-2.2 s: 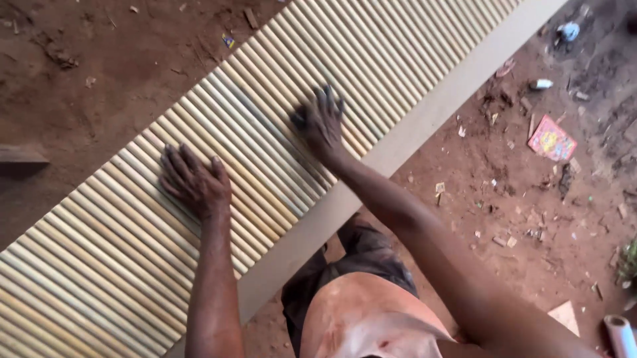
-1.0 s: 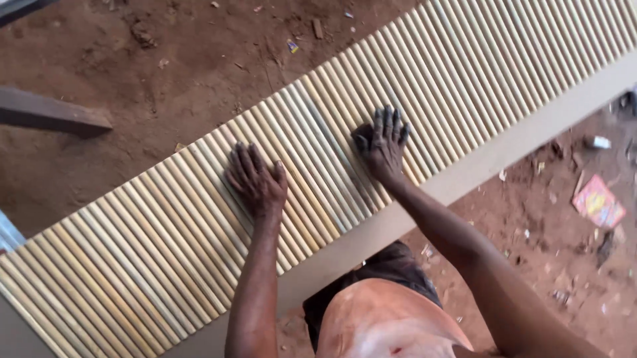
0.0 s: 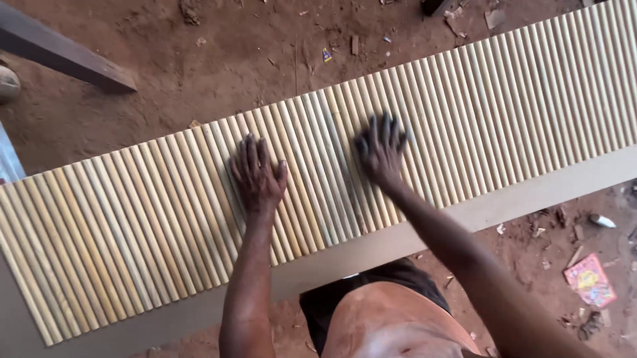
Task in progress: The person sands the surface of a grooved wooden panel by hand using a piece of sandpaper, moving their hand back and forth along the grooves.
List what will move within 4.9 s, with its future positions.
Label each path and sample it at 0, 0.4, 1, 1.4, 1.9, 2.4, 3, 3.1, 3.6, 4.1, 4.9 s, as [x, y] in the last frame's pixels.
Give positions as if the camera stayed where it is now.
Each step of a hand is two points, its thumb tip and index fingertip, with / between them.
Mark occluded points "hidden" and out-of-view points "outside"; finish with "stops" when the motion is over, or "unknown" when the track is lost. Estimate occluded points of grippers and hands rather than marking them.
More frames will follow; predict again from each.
dark folded piece of sandpaper: [363, 143] [369, 176] [351, 129] [355, 145] [372, 182] [371, 178] [353, 115] [352, 115] [342, 86] [348, 112] [339, 101]
right hand: [358, 141]/[375, 116] [365, 175]/[376, 149] [344, 125]/[360, 101] [351, 144]/[366, 120] [366, 183]/[380, 159] [366, 176]/[381, 151] [349, 115]/[365, 91] [350, 117]/[365, 93] [339, 88]/[357, 62] [342, 111]/[359, 82] [335, 100]/[346, 71]

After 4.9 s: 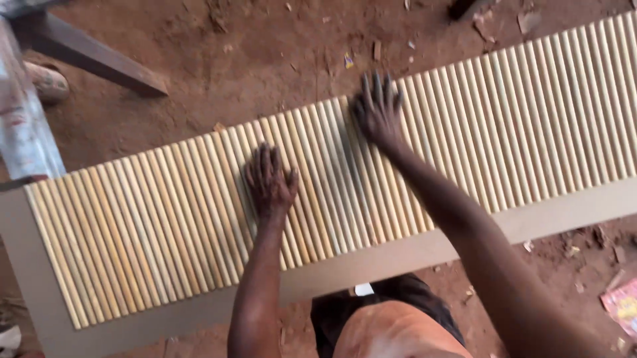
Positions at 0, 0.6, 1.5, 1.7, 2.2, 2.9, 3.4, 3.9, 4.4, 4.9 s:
dark folded piece of sandpaper: [358, 105] [380, 170] [394, 213] [391, 203] [374, 166] [366, 189] [349, 175] [351, 179] [372, 210] [362, 207]
left hand: [295, 168]/[274, 148] [295, 169]/[277, 147] [299, 154]/[278, 132] [300, 157]/[279, 134] [294, 159]/[272, 137] [290, 167]/[269, 145] [283, 171]/[262, 150] [282, 165]/[261, 144] [285, 158]/[265, 137] [282, 159]/[261, 137]
right hand: [353, 104]/[366, 76] [372, 177]/[385, 156] [400, 230]/[389, 211] [392, 219]/[386, 195] [380, 183]/[370, 170] [364, 186]/[357, 167] [348, 183]/[343, 161] [347, 191]/[343, 171] [368, 231]/[367, 207] [361, 217]/[352, 200]

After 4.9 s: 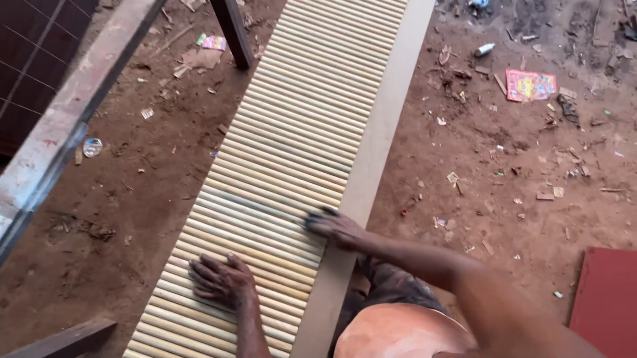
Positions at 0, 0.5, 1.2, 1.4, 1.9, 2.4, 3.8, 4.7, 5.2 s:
dark folded piece of sandpaper: [316, 221] [293, 215] [272, 211] [274, 209] [249, 201] [224, 195] [216, 185] [260, 198] [298, 214]
right hand: [322, 228]/[305, 224] [300, 222]/[284, 216] [281, 220]/[268, 217] [283, 220]/[266, 218] [254, 210]/[240, 207] [234, 203]/[216, 197] [225, 192]/[213, 186] [276, 212]/[265, 208] [304, 221]/[291, 214]

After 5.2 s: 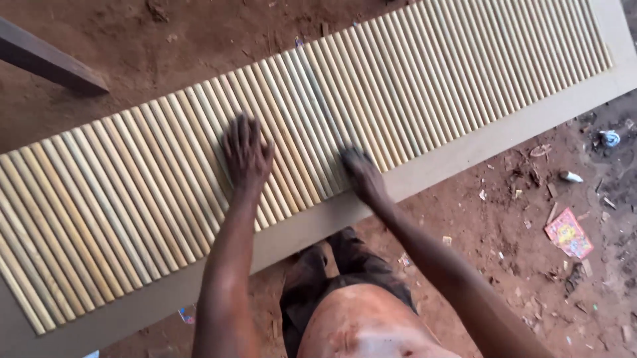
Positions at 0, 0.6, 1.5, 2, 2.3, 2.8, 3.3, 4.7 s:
dark folded piece of sandpaper: [350, 158] [359, 168] [369, 165] [350, 117] [348, 122] [327, 84] [310, 55] [324, 94]
left hand: [271, 140]/[255, 117] [272, 147]/[255, 123] [278, 147]/[261, 124] [277, 147]/[260, 126] [273, 144]/[257, 122] [273, 152]/[256, 130] [270, 156]/[256, 133] [270, 159]/[255, 136]
right hand: [350, 168]/[345, 154] [356, 171]/[349, 155] [368, 166]/[379, 161] [344, 119]/[350, 116] [340, 118]/[347, 112] [320, 81]/[325, 75] [306, 50]/[311, 45] [317, 87]/[323, 84]

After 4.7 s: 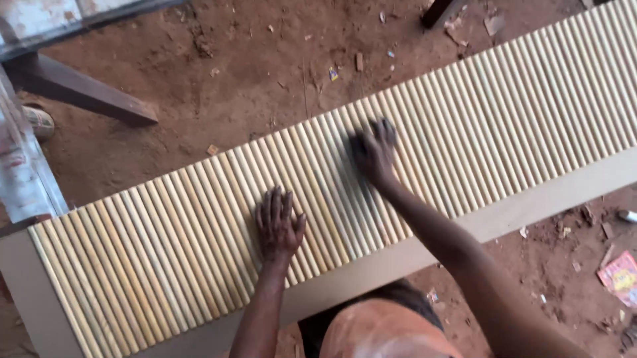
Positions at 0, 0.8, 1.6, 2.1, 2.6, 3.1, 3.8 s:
dark folded piece of sandpaper: [359, 145] [368, 139] [390, 140] [395, 165] [377, 140] [361, 124] [350, 124]
left hand: [303, 214]/[289, 191] [256, 245]/[226, 236] [237, 245]/[202, 240] [246, 185]/[214, 177] [252, 189]/[224, 177] [254, 191]/[226, 178] [247, 202]/[219, 192]
right hand: [352, 138]/[358, 135] [365, 142]/[372, 136] [383, 137]/[388, 134] [387, 160]/[397, 145] [370, 136]/[377, 124] [357, 124]/[360, 118] [345, 128]/[346, 121]

